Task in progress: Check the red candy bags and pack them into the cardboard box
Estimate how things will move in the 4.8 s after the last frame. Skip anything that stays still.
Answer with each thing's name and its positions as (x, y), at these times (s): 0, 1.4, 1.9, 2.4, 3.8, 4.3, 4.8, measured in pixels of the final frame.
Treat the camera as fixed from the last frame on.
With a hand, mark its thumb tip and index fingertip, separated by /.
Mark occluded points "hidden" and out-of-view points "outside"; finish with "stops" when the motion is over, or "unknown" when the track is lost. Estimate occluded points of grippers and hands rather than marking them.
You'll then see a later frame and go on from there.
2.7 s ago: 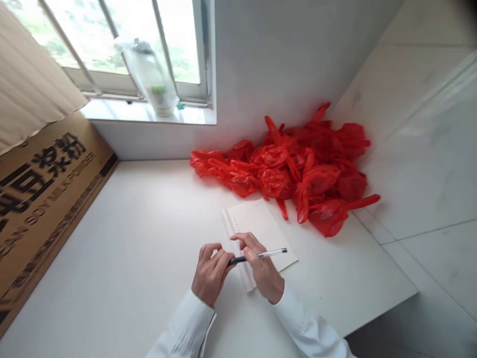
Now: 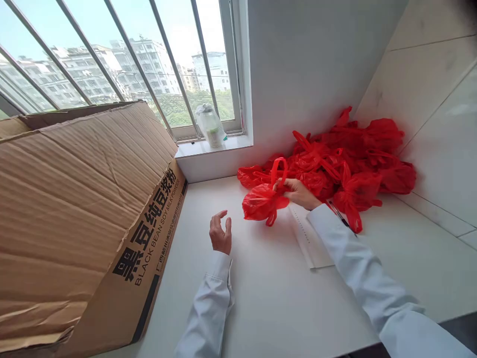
red plastic bag of candies: (262, 202) (247, 212) (247, 212) (248, 213) (242, 222) (244, 213) (246, 216)

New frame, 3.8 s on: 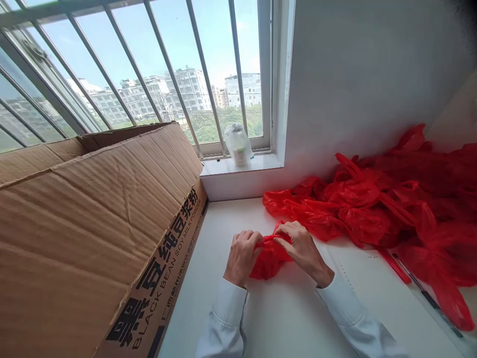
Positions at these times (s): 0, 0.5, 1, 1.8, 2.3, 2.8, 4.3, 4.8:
red plastic bag of candies: (268, 257) (271, 246) (274, 251) (275, 255) (274, 283) (283, 276) (287, 269) (277, 265)
left hand: (259, 245)/(264, 246) (244, 234)/(242, 235) (263, 239)/(264, 245) (245, 255)/(243, 250) (257, 319)/(269, 332) outside/(259, 347) (257, 306)/(252, 297) (248, 273)/(251, 288)
right hand: (276, 236)/(276, 239) (293, 224)/(292, 229) (285, 231)/(284, 238) (303, 221)/(303, 212) (290, 281)/(286, 292) (305, 238)/(295, 236) (310, 262)/(305, 235) (301, 255)/(286, 241)

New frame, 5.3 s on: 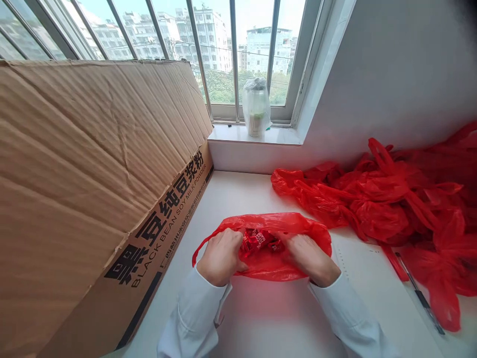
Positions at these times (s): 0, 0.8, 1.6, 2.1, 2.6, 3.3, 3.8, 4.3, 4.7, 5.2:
left hand: (240, 264)/(240, 256) (246, 250)/(250, 238) (250, 233)/(259, 234) (247, 232)/(256, 231) (240, 243)/(243, 236) (250, 243)/(251, 227) (248, 236)/(250, 224) (268, 238)/(251, 237) (266, 227)/(250, 232) (266, 219)/(271, 226)
right hand: (290, 247)/(272, 239) (284, 239)/(274, 243) (288, 232)/(286, 238) (298, 234)/(292, 241) (293, 236)/(293, 245) unknown

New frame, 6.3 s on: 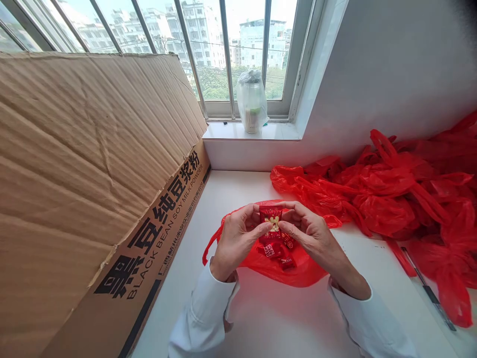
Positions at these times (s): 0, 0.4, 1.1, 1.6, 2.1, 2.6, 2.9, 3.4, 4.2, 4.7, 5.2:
red candy packet with gold print: (271, 221) (275, 220) (267, 230) (261, 237) (250, 228) (252, 226) (250, 227) (250, 234) hidden hidden hidden
red candy packet with white label: (269, 250) (269, 250) (269, 250) (269, 250) (273, 238) (276, 226) (282, 225) (281, 224) (275, 226) (277, 227) (280, 230)
left hand: (272, 223)/(272, 220) (280, 230)/(279, 220) (269, 240)/(273, 240) (260, 243)/(256, 243) (247, 237)/(245, 233) (256, 234)/(246, 235) (251, 235)/(247, 236) (247, 242)/(256, 231) (275, 226)/(272, 227) (277, 226)/(275, 228) (278, 229)/(276, 235)
right hand: (281, 223)/(273, 208) (280, 224)/(279, 214) (276, 233)/(281, 238) (277, 245)/(273, 252) unknown

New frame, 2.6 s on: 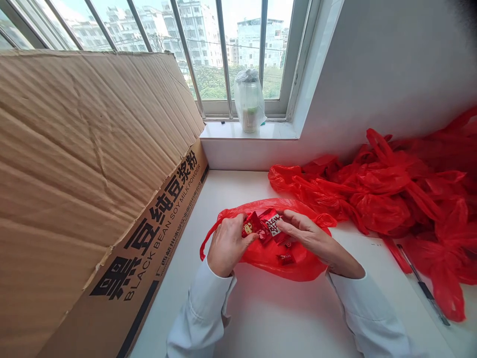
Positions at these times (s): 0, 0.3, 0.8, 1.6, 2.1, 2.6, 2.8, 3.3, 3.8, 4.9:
red candy packet with white label: (274, 226) (280, 224) (279, 223) (274, 226) (275, 226) (278, 229) (279, 226) (280, 226) (283, 230) (287, 226)
left hand: (254, 234)/(244, 235) (249, 235)/(245, 236) (245, 241)/(254, 231) (273, 225)/(269, 226) (274, 225)/(273, 228) (275, 228)/(274, 235) (271, 222)/(275, 232) (282, 235)/(271, 235) (278, 228)/(281, 236) (284, 232)/(286, 239)
right hand: (278, 222)/(272, 224) (279, 226)/(281, 229) (278, 226)/(275, 223) (283, 221)/(276, 217) (284, 222)/(281, 219) (289, 225)/(283, 216) (290, 223)/(285, 215) (289, 228)/(285, 222) (299, 228)/(287, 219) (299, 224)/(290, 216)

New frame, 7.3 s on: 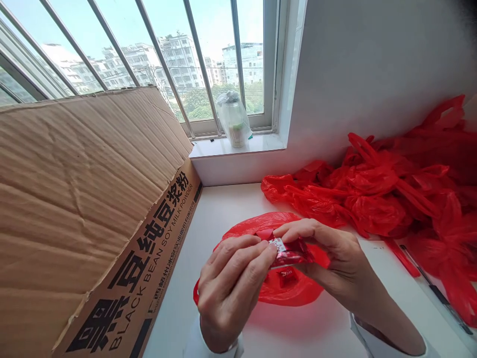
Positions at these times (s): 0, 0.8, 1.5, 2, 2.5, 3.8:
red plastic bag of candies: (270, 262) (270, 262) (268, 261) (270, 263) (272, 266) (263, 274)
red candy packet with white label: (283, 252) (275, 248) (273, 262) (272, 271) stops
left hand: (265, 265)/(283, 255) (268, 254)/(274, 249) (225, 263)/(237, 253) (229, 252)/(248, 241) (225, 290)/(238, 269) (225, 271)/(240, 231)
right hand: (293, 259)/(282, 248) (280, 253)/(275, 252) (289, 268)/(286, 273) (291, 251)/(277, 248) (311, 289)/(293, 261) unknown

